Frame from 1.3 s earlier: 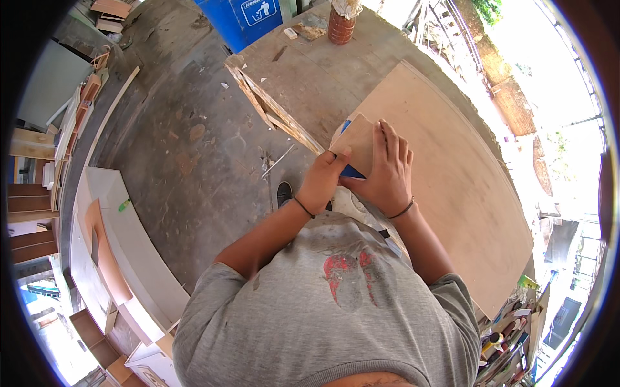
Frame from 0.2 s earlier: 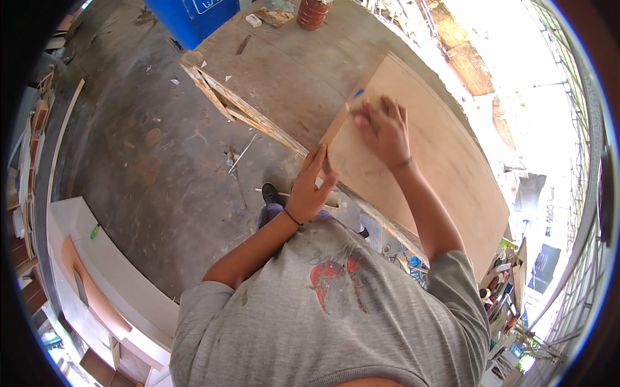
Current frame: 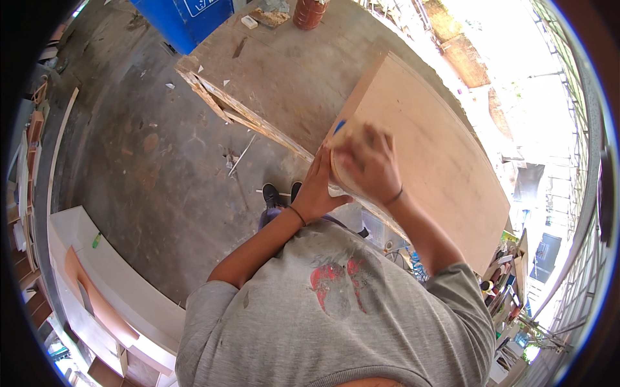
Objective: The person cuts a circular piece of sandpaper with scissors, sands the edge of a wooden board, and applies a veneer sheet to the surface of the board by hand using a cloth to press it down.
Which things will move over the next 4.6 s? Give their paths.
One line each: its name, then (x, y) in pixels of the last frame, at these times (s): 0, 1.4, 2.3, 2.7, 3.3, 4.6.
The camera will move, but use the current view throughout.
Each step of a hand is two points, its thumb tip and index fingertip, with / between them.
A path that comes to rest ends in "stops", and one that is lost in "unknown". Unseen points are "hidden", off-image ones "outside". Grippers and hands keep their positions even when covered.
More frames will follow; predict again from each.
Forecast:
sanding block with blue patch: (346, 135) (345, 155) (333, 153) (329, 155) (340, 164) (343, 173)
left hand: (350, 195)/(329, 145) (353, 184)/(334, 141) (353, 184)/(339, 142) (350, 187)/(340, 146) (349, 180)/(342, 146) (346, 178)/(331, 135)
right hand: (350, 147)/(353, 131) (349, 176)/(348, 161) (340, 183)/(340, 166) (339, 190)/(339, 172) (343, 190)/(345, 174) (345, 185)/(341, 175)

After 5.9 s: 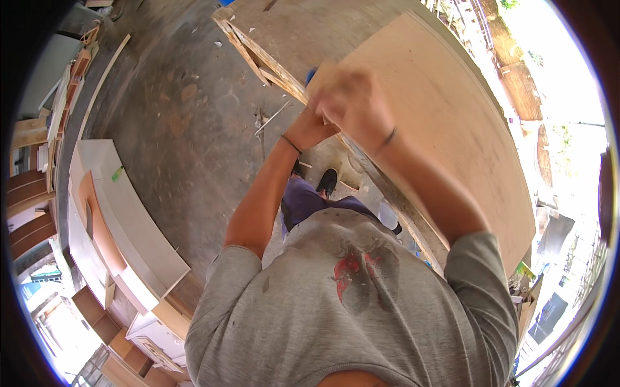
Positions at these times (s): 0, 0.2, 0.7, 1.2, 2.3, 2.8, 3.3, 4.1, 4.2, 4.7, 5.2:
sanding block with blue patch: (325, 79) (359, 37) (319, 84) (336, 75) (347, 117) (314, 62) (395, 116) (346, 82) (364, 71) (420, 31) (415, 17)
left hand: (339, 126)/(336, 82) (347, 123)/(333, 75) (340, 125)/(340, 82) (343, 127)/(338, 82) (348, 127)/(329, 79) (347, 129)/(342, 91) (335, 75)/(343, 65) (341, 149)/(354, 91) (341, 149)/(350, 87) (342, 143)/(350, 85) (341, 142)/(345, 82)
right hand: (334, 94)/(329, 86) (345, 69)/(344, 62) (331, 98)/(325, 87) (347, 94)/(343, 89) (342, 137)/(341, 120) (314, 93)/(313, 81) (388, 140)/(395, 124) (343, 91)/(351, 77) (359, 83)/(362, 70) (403, 36)/(405, 32) (399, 26)/(400, 21)

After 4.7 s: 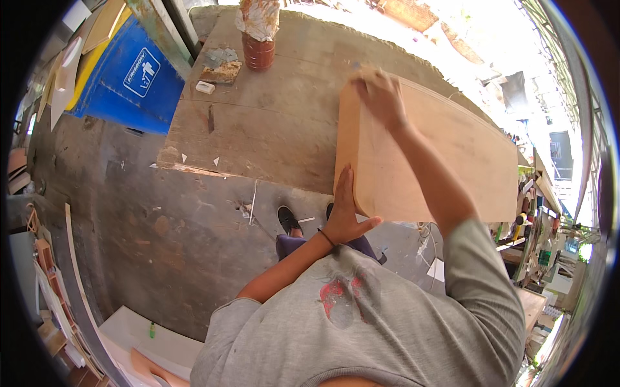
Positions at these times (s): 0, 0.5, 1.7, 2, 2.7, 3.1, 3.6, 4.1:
sanding block with blue patch: (366, 75) (354, 64) (358, 57) (357, 73) (348, 153) (351, 114) (343, 133) (350, 139)
left hand: (378, 220)/(349, 170) (375, 218)/(344, 170) (377, 218)/(347, 168) (376, 220)/(346, 169) (368, 223)/(339, 169) (366, 219)/(337, 165) (368, 219)/(348, 167) (373, 219)/(347, 165)
right hand: (355, 90)/(353, 83) (347, 82)/(343, 75) (352, 78)/(347, 71) (349, 85)/(345, 79) (346, 165)/(344, 154) (342, 140)/(338, 130) (340, 154)/(338, 142) (351, 149)/(349, 138)

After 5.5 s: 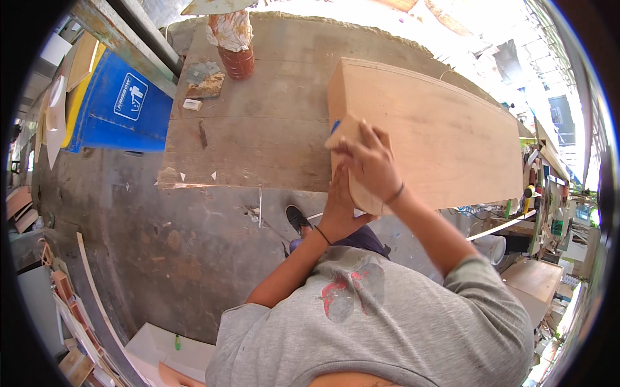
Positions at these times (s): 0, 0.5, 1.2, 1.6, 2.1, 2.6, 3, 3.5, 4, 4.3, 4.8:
sanding block with blue patch: (345, 133) (359, 189) (347, 125) (400, 240) (455, 227) (464, 225) (373, 239) (292, 108) (262, 106) stops
left hand: (374, 217)/(342, 164) (371, 218)/(352, 170) (372, 215)/(345, 163) (331, 195)/(326, 163) (409, 172)/(396, 133) (223, 248)/(215, 246) (306, 305)/(316, 299) (275, 319)/(287, 303) (220, 301)/(227, 294) (168, 281)/(168, 281) (59, 200)/(68, 192)
right hand: (342, 140)/(339, 130) (355, 202)/(354, 186) (338, 153)/(336, 142) (392, 257)/(395, 242) (443, 245)/(447, 226) (462, 232)/(452, 213) (384, 203)/(351, 200) (277, 115)/(276, 106) (178, 122)/(177, 115) (133, 96)/(136, 98) (116, 52)/(126, 59)

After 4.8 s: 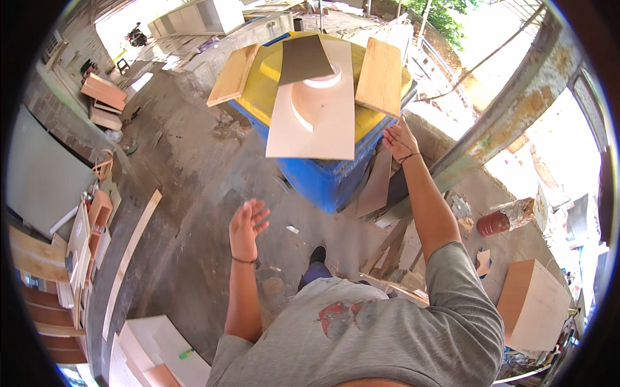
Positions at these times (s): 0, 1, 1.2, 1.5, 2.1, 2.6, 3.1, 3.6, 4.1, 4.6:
light wooden plank: (379, 77) (429, 191) (448, 285) (457, 364) (507, 357) (516, 301) (504, 303) (534, 332) (514, 336) (504, 330)
veneer sheet with dark backing: (304, 60) (288, 54) (273, 69) (416, 229) (568, 296) (547, 354) (548, 354) (540, 349) (536, 334) (528, 331)
left hand: (246, 204)/(255, 201) (258, 79)/(262, 80) (262, 106)/(254, 104) (370, 243)/(356, 223) (498, 324)/(503, 313) (522, 344)/(524, 338) (524, 350)/(525, 343) (523, 341)/(524, 337) (512, 319)/(507, 319) (499, 312)/(496, 310)
right hand: (401, 116)/(391, 126) (463, 270)/(459, 258) (461, 347)/(458, 335) outside (521, 369)/(519, 363) (538, 326)/(535, 323) (535, 331)/(541, 323) (564, 329)/(567, 323) (545, 321)/(546, 309) (541, 319)/(541, 306)

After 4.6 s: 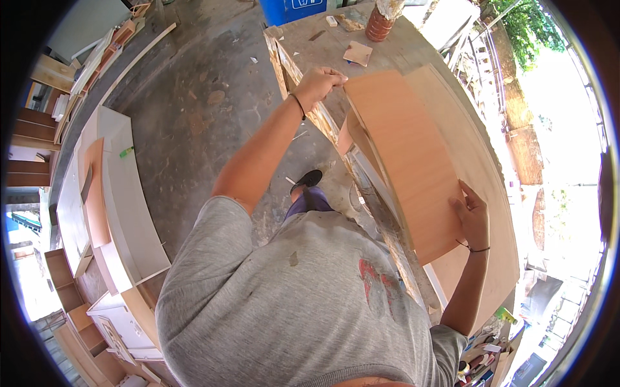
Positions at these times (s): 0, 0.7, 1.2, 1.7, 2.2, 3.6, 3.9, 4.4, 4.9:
veneer sheet with dark backing: (407, 160) (409, 162) (401, 163) (401, 160) (393, 159) (408, 179) (393, 159) (431, 192) (412, 168)
left hand: (346, 79)/(346, 81) (348, 80)/(346, 83) (346, 78)/(340, 81) (364, 83)/(352, 66) (391, 87)/(376, 68) (405, 151)/(414, 123) (408, 161)/(415, 132) (422, 254)/(432, 225) (394, 204)/(389, 201)
right hand: (452, 199)/(458, 181) (449, 199)/(455, 182) (441, 199)/(447, 183) (442, 201)/(450, 185) (431, 202)/(448, 185) (408, 222)/(434, 214) (477, 318)/(487, 308) (480, 322)/(474, 321) (493, 315)/(491, 318)

